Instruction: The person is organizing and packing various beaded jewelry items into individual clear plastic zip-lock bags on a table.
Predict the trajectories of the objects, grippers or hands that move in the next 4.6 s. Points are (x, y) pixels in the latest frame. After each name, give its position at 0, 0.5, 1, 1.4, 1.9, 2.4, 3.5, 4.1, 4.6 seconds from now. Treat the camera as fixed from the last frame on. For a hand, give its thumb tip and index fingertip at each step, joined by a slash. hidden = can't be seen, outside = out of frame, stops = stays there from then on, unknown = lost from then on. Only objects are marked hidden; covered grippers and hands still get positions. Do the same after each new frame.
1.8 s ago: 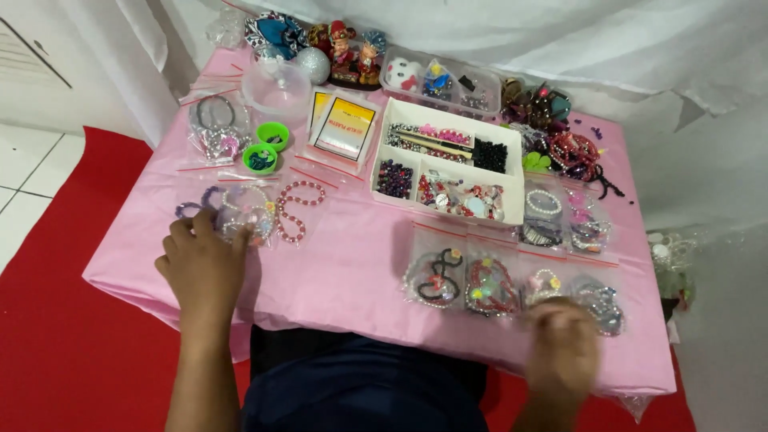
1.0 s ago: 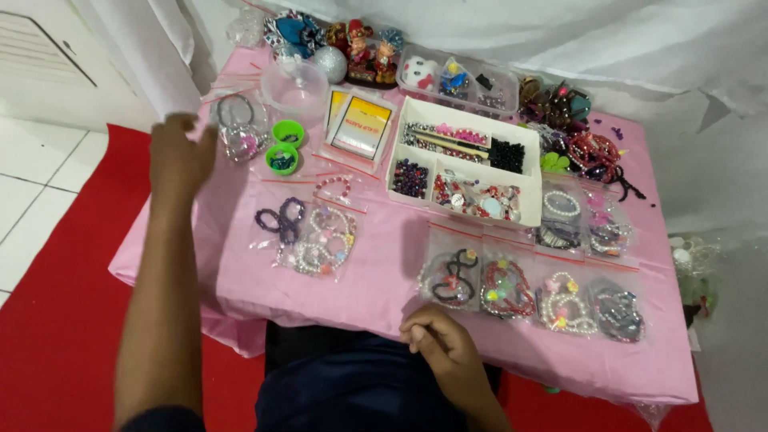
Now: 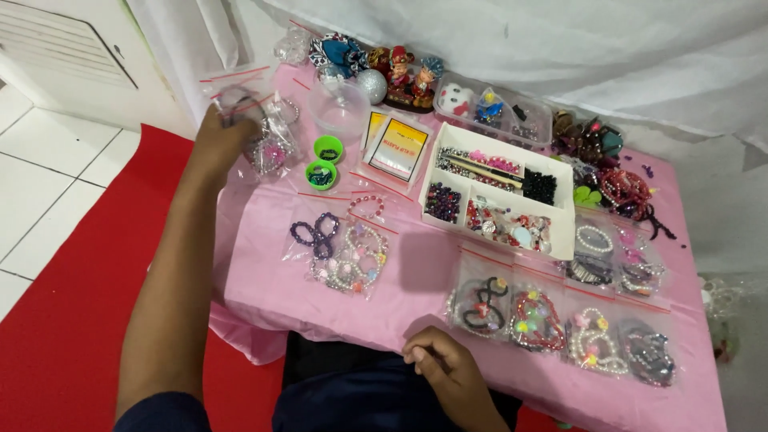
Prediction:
bag with silver bead bracelet: hidden (292, 116) (292, 116) (286, 109) (293, 143) (349, 264) (447, 327) (453, 327) (456, 346)
bag with silver bracelet and pink charm: (271, 155) (374, 303) stops
bag with black bracelet: (240, 106) (374, 256) (374, 271) stops
left hand: (253, 130)/(251, 109) (383, 268)/(365, 250) (309, 163)/(299, 147) (283, 115)/(274, 103) (286, 162)/(266, 155) (339, 268)/(335, 245) (413, 316)/(414, 310) (460, 355)/(461, 346) (444, 384)/(448, 391)
right hand: (416, 348)/(405, 357) (405, 301)/(413, 269) (368, 319)/(381, 282) (374, 315)/(387, 281) (377, 317)/(385, 286) (382, 316)/(388, 288) (472, 305)/(462, 301) (485, 305)/(473, 305) (504, 317)/(496, 293)

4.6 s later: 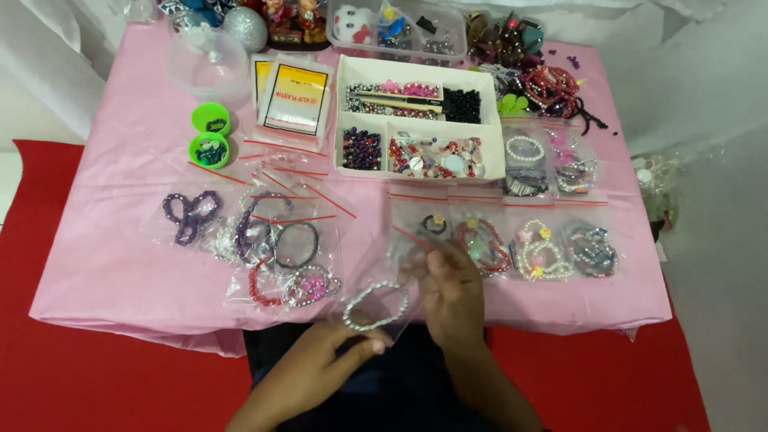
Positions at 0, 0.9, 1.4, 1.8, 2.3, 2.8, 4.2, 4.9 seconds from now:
bag with silver bead bracelet: (376, 306) (295, 293) (202, 312) (209, 310) (229, 307) (216, 302) (348, 263) (344, 253)
bag with silver bracelet and pink charm: (312, 287) (312, 287) (312, 287) (312, 287) (312, 287) (304, 280) (365, 270) (356, 258)
left hand: (381, 344)/(391, 347) (292, 287)/(291, 292) (173, 276)/(172, 281) (182, 280)/(180, 281) (208, 264)/(211, 264) (186, 266)/(140, 251) (348, 266)/(353, 259) (357, 275)/(335, 241)
right hand: (432, 257)/(421, 234) (433, 250)/(421, 262) (330, 262)/(333, 252) (302, 282)/(321, 215) (322, 246)/(316, 233) (304, 270)/(322, 253) (414, 254)/(406, 223) (418, 242)/(415, 244)

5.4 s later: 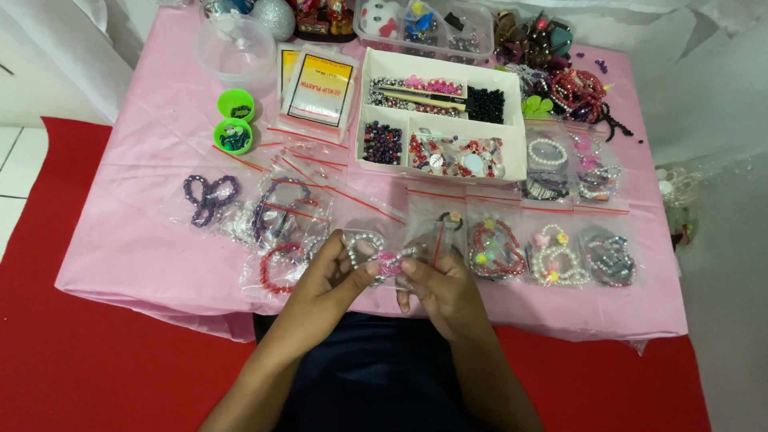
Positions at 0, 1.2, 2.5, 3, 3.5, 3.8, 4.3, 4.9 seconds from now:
bag with silver bead bracelet: (364, 248) (367, 250) (369, 257) (370, 246) (355, 287) (364, 296) (368, 291) (376, 300)
bag with silver bracelet and pink charm: (386, 262) (395, 255) (398, 261) (390, 238) (368, 256) (381, 273) (381, 269) (385, 276)
left hand: (385, 264)/(382, 250) (358, 259)/(353, 249) (363, 264)/(355, 255) (367, 257)/(358, 252) (345, 269)/(328, 244) (361, 284)/(350, 253) (385, 297)/(380, 277) (377, 287)/(375, 258)
right hand: (406, 263)/(402, 261) (417, 266)/(414, 257) (440, 249)/(429, 248) (404, 271)/(395, 263) (391, 295)/(383, 291) (384, 295)/(386, 295) (390, 287)/(388, 290) (387, 294)/(388, 273)

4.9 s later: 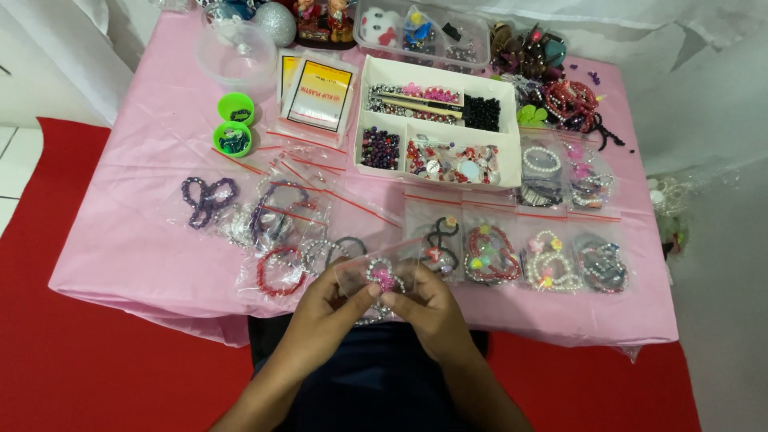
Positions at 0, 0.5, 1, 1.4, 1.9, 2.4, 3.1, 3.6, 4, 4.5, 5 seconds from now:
bag with silver bead bracelet: (374, 302) (371, 307) (374, 307) (378, 306) (445, 283) (433, 290) (417, 297) (398, 309) (385, 311) (387, 319) (370, 317)
bag with silver bracelet and pink charm: (384, 278) (377, 281) (378, 275) (382, 278) (474, 260) (458, 265) (440, 266) (420, 284) (394, 283) (390, 293) (373, 301)
bag with silver bead bracelet: (322, 257) (322, 257) (322, 257) (322, 257) (322, 257) (330, 259) (348, 251) (386, 296) (384, 307) (385, 317) (368, 317)
left hand: (375, 289)/(374, 261) (368, 288)/(369, 256) (381, 300)/(369, 255) (373, 309)/(368, 273) (300, 264)/(293, 242) (324, 239)/(318, 230) (347, 276)/(324, 203) (374, 309)/(363, 227) (386, 290)/(394, 261) (383, 290)/(390, 257) (356, 278)/(352, 311)
right hand: (385, 296)/(386, 276) (385, 298)/(384, 281) (389, 285)/(398, 287) (398, 284)/(393, 259) (503, 253)/(495, 242) (486, 254)/(473, 246) (468, 254)/(463, 254) (440, 269)/(439, 283) (415, 273)/(407, 272) (407, 274)/(411, 281) (393, 281)/(384, 284)

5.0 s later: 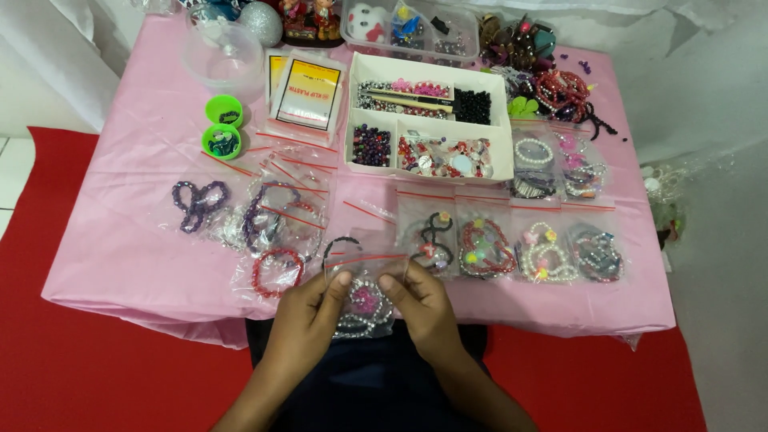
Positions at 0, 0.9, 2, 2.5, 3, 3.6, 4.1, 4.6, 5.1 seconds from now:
bag with silver bead bracelet: (362, 316) (485, 319) (413, 323) (417, 321) (412, 315) (411, 316) (417, 301) (403, 321) (397, 317)
bag with silver bracelet and pink charm: (365, 299) (492, 307) (429, 308) (434, 307) (429, 298) (429, 295) (441, 287) (424, 307) (411, 297)
bag with black bracelet: (343, 256) (343, 256) (309, 232) (348, 262) (391, 309) (395, 313) (382, 302) (382, 321) hidden
bag with silver bead bracelet: (360, 316) (467, 334) (392, 321) (395, 320) (399, 314) (400, 317) (384, 308) (386, 322) (391, 318)
left hand: (347, 277)/(344, 310) (345, 249)/(329, 213) (299, 221)/(307, 213) (321, 245)/(328, 236) (385, 274)/(397, 246) (390, 276)/(398, 280) (367, 257)/(391, 248) (382, 272)/(369, 300) (375, 265)/(401, 248)
right hand: (384, 278)/(375, 282) (490, 268)/(472, 261) (427, 271)/(430, 279) (434, 269)/(428, 270) (434, 262)/(422, 265) (432, 260)/(435, 261) (462, 254)/(466, 256) (428, 264)/(436, 270) (418, 259)/(423, 259)

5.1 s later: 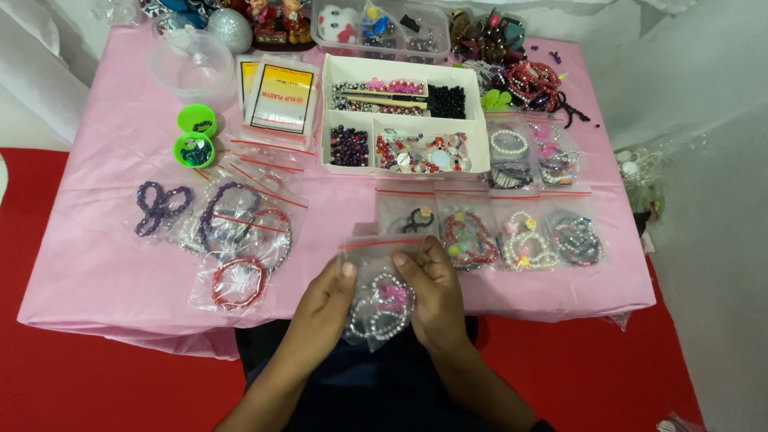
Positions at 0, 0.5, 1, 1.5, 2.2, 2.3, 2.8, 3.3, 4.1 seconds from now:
bag with silver bead bracelet: (379, 316) (365, 294) (320, 273) (354, 254) (353, 253) (352, 252) (346, 253) (340, 247) (340, 247)
bag with silver bracelet and pink charm: (392, 295) (370, 288) (325, 272) (357, 244) (351, 239) (348, 236) (343, 234) stops
bag with silver bead bracelet: (373, 317) (363, 296) (318, 276) (352, 256) (353, 256) (352, 256) (347, 256) (340, 250) (340, 250)
left hand: (353, 266)/(380, 247) (364, 264)/(368, 247) (304, 239)/(310, 230) (342, 221)/(326, 211) (335, 236)/(316, 201) (332, 239)/(318, 205) (346, 281)/(346, 244) (355, 270)/(343, 237) (234, 261)/(204, 237)
right hand: (397, 257)/(402, 257) (377, 271)/(364, 259) (357, 303)/(365, 259) (573, 236)/(562, 240) (629, 242)/(626, 238) (628, 239)/(625, 239) (627, 238)/(625, 236) (625, 238)/(621, 240) (629, 244)/(632, 240)

